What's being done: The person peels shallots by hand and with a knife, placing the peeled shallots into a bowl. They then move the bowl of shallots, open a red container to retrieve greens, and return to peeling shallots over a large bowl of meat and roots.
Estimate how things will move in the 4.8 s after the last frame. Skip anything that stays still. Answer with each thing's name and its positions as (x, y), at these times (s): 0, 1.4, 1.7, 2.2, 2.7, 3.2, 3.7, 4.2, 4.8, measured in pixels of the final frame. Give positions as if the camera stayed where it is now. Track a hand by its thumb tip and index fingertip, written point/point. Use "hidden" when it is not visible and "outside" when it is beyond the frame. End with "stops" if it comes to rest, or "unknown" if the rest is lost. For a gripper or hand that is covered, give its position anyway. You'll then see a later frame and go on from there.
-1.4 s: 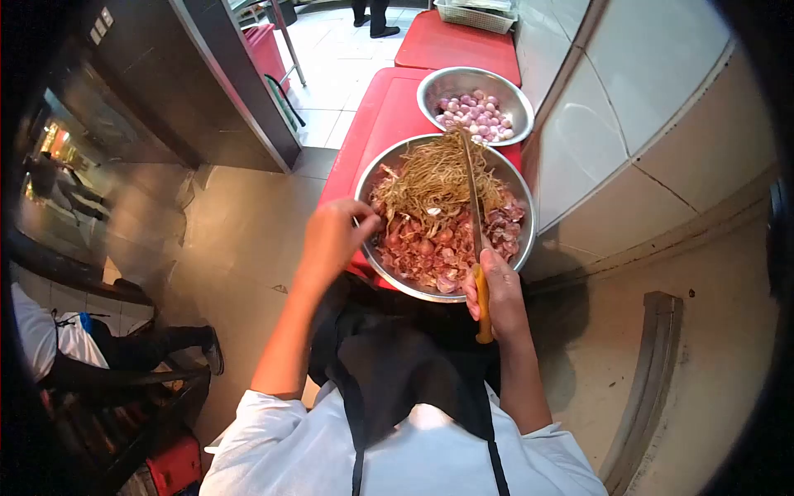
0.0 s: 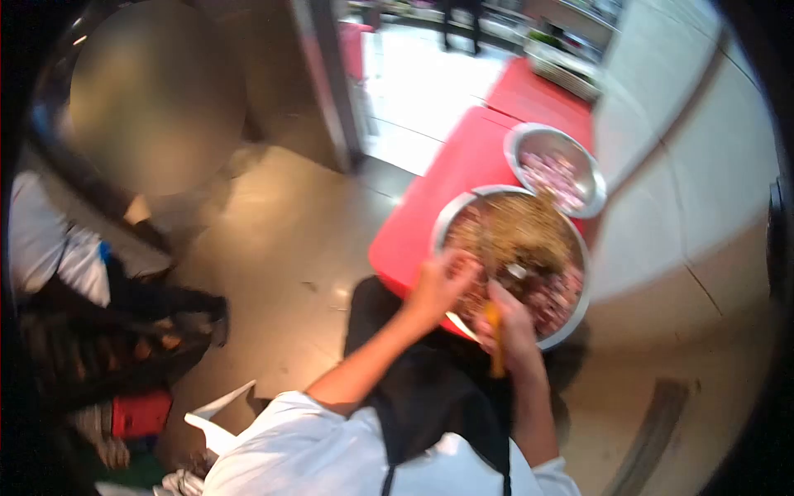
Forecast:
yellow-handled knife: (490, 285) (493, 284) (505, 285) (502, 289) (494, 291) (497, 296) (489, 284) (505, 295) (526, 297)
small shallot: (460, 264) (464, 272) (463, 265) (480, 271) (480, 282) (484, 288) (484, 289) (489, 284) (483, 279)
left hand: (475, 265)/(471, 261) (473, 277)/(474, 264) (460, 265)/(469, 251) (476, 275)/(481, 256) (482, 290)/(482, 268) (486, 295)/(486, 270) (484, 295)/(487, 274) (483, 289)/(492, 270) (484, 283)/(487, 265)
right hand: (497, 284)/(484, 302) (507, 279)/(486, 289) (518, 282)/(499, 296) (509, 307)/(500, 284) (501, 318)/(497, 287) (505, 302)/(494, 279) (496, 317)/(499, 286) (517, 305)/(494, 291) (535, 305)/(514, 306)

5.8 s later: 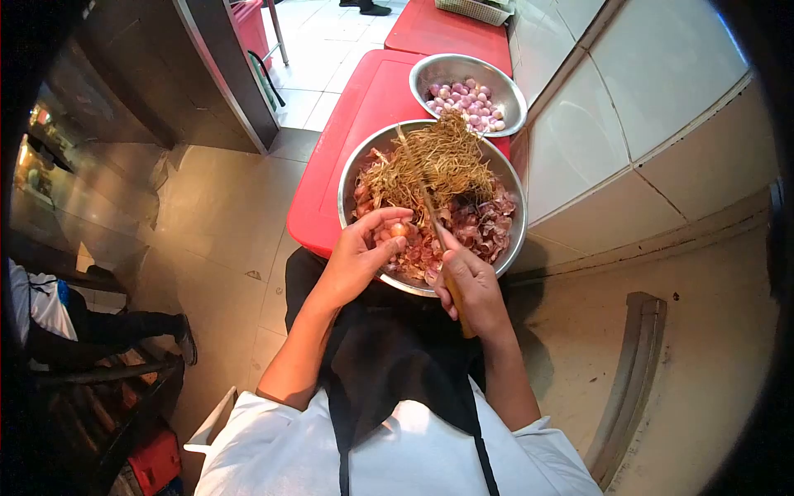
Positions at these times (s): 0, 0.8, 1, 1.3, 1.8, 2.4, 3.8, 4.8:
yellow-handled knife: (438, 233) (435, 237) (425, 243) (399, 248) (401, 250) (440, 229) (445, 235) (427, 236)
right hand: (448, 252)/(437, 229) (449, 252)/(426, 242) (438, 267)/(429, 239) (425, 281)/(424, 238) (423, 281)/(425, 236) (449, 256)/(438, 229) (460, 250)/(434, 233) (440, 256)/(426, 234)

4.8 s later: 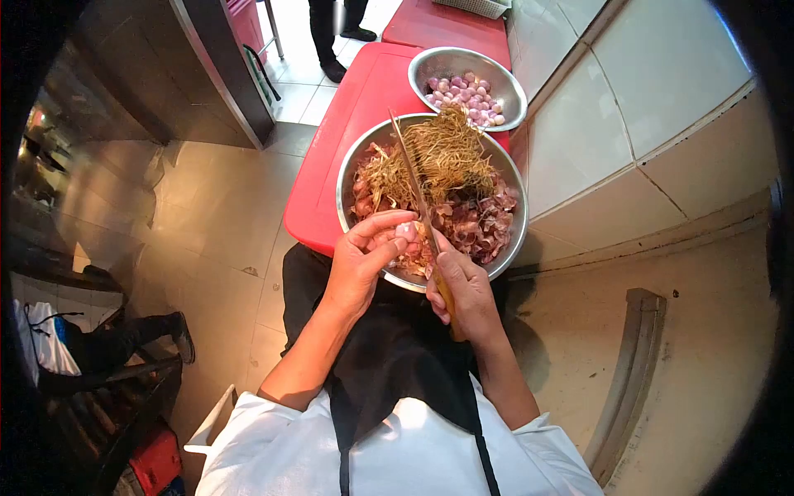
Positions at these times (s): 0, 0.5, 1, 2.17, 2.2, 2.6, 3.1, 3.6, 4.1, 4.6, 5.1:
yellow-handled knife: (429, 233) (422, 236) (439, 231) (408, 229) (408, 230) (403, 234) (410, 240) (404, 236) (419, 225) (404, 228) (446, 257)
small shallot: (406, 232) (406, 233) (402, 232) (399, 236) (399, 237) (394, 241) (394, 238) (391, 243) (395, 231) (400, 239) (421, 233)
left hand: (404, 237)/(408, 216) (407, 243)/(404, 216) (401, 235)/(404, 213) (407, 244)/(405, 223) (407, 244)/(406, 223) (399, 247)/(405, 226) (399, 245)/(399, 224) (393, 247)/(393, 225) (397, 238)/(403, 216) (402, 245)/(404, 229) (426, 233)/(423, 213)
right hand: (443, 254)/(428, 231) (436, 258)/(420, 233) (454, 249)/(432, 231) (432, 273)/(423, 238) (431, 274)/(421, 238) (425, 274)/(417, 239) (427, 273)/(419, 235) (419, 268)/(411, 234) (434, 254)/(418, 231) (427, 274)/(418, 235) (456, 257)/(433, 231)

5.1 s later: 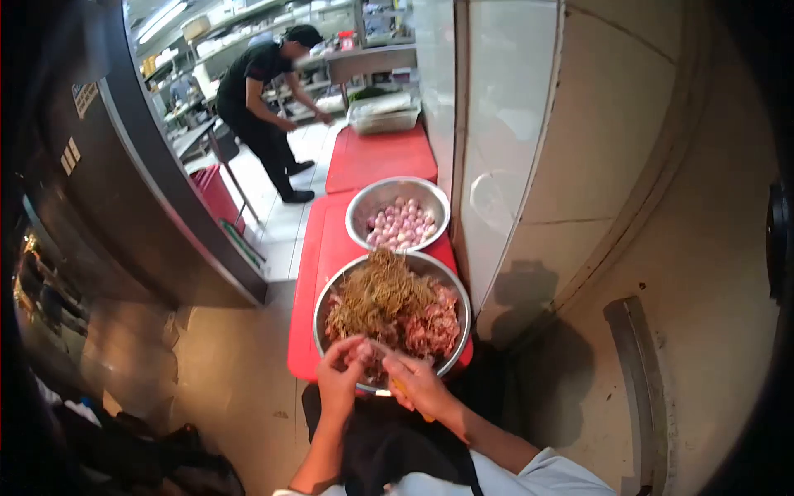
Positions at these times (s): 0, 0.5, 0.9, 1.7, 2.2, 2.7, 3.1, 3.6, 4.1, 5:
yellow-handled knife: (386, 363) (389, 338) (362, 334) (390, 342) (411, 328) (393, 327) (361, 352) (279, 435) (252, 460) (256, 452)
small shallot: (363, 352) (354, 348) (354, 341) (340, 345) hidden hidden hidden hidden hidden hidden
large steel bowl of shallot skins and roots: (392, 321) (392, 321) (392, 321) (392, 321) (392, 321) (392, 321) (379, 330) (266, 394) (231, 426) (236, 428)
steel colander of peeled shallots: (397, 216) (397, 216) (397, 216) (397, 216) (397, 216) (397, 216) (397, 216) (398, 215) (400, 228) (542, 254)
left hand: (365, 352)/(362, 339) (352, 351)/(354, 337) (356, 344)/(359, 336) (341, 346)/(344, 335) (343, 238)/(343, 231) (349, 354)/(352, 354) (343, 383)/(346, 378) (259, 465)/(255, 450) (242, 490)/(238, 478) (241, 487)/(237, 478)
right hand: (388, 362)/(374, 348) (399, 348)/(386, 338) (352, 352)/(353, 353) (393, 348)/(394, 332) (415, 334)/(411, 321) (402, 346)/(417, 316) (380, 362)/(371, 336) (417, 231)/(410, 234) (440, 253)/(432, 251) (619, 310)/(606, 300)

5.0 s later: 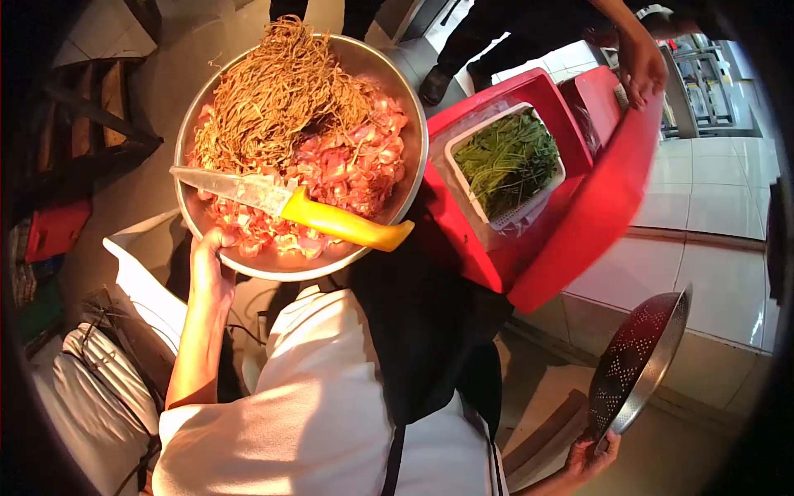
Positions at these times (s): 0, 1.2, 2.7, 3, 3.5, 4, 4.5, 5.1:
steel colander of peeled shallots: (639, 366) (652, 391) (656, 382) (660, 383) stops
right hand: (611, 430)/(613, 417) (614, 456)/(619, 443) (614, 451)/(617, 430) (619, 447)/(625, 430) stops

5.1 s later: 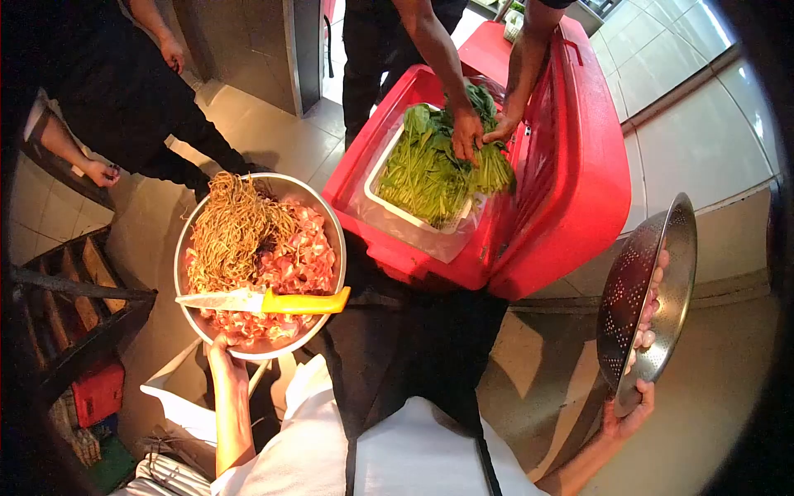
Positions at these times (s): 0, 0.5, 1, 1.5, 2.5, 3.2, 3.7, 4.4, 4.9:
yellow-handled knife: (263, 301) (263, 301) (263, 302) (263, 302) (262, 296) (275, 287) (261, 291) stops
large steel bowl of shallot skins and roots: (261, 265) (261, 265) (261, 266) (260, 266) (263, 257) (302, 241) (294, 245) stops
steel colander of peeled shallots: (646, 303) (647, 302) (648, 300) (646, 300) (598, 322) (375, 196) (402, 130) stops
left hand: (230, 336)/(229, 325) (230, 336)/(231, 328) (231, 337)/(232, 329) (231, 338)/(233, 329) (231, 332)/(231, 317) (218, 282)/(225, 285) (201, 276)/(221, 261) (234, 151)/(247, 154) (242, 150)/(252, 160)
right hand: (642, 383)/(639, 363) (644, 382)/(641, 362) (646, 380)/(642, 358) (643, 381)/(640, 364) (602, 394)/(600, 373) (436, 276)/(418, 249) (422, 169)/(411, 161) (422, 241)/(428, 238) (412, 276)/(432, 256)

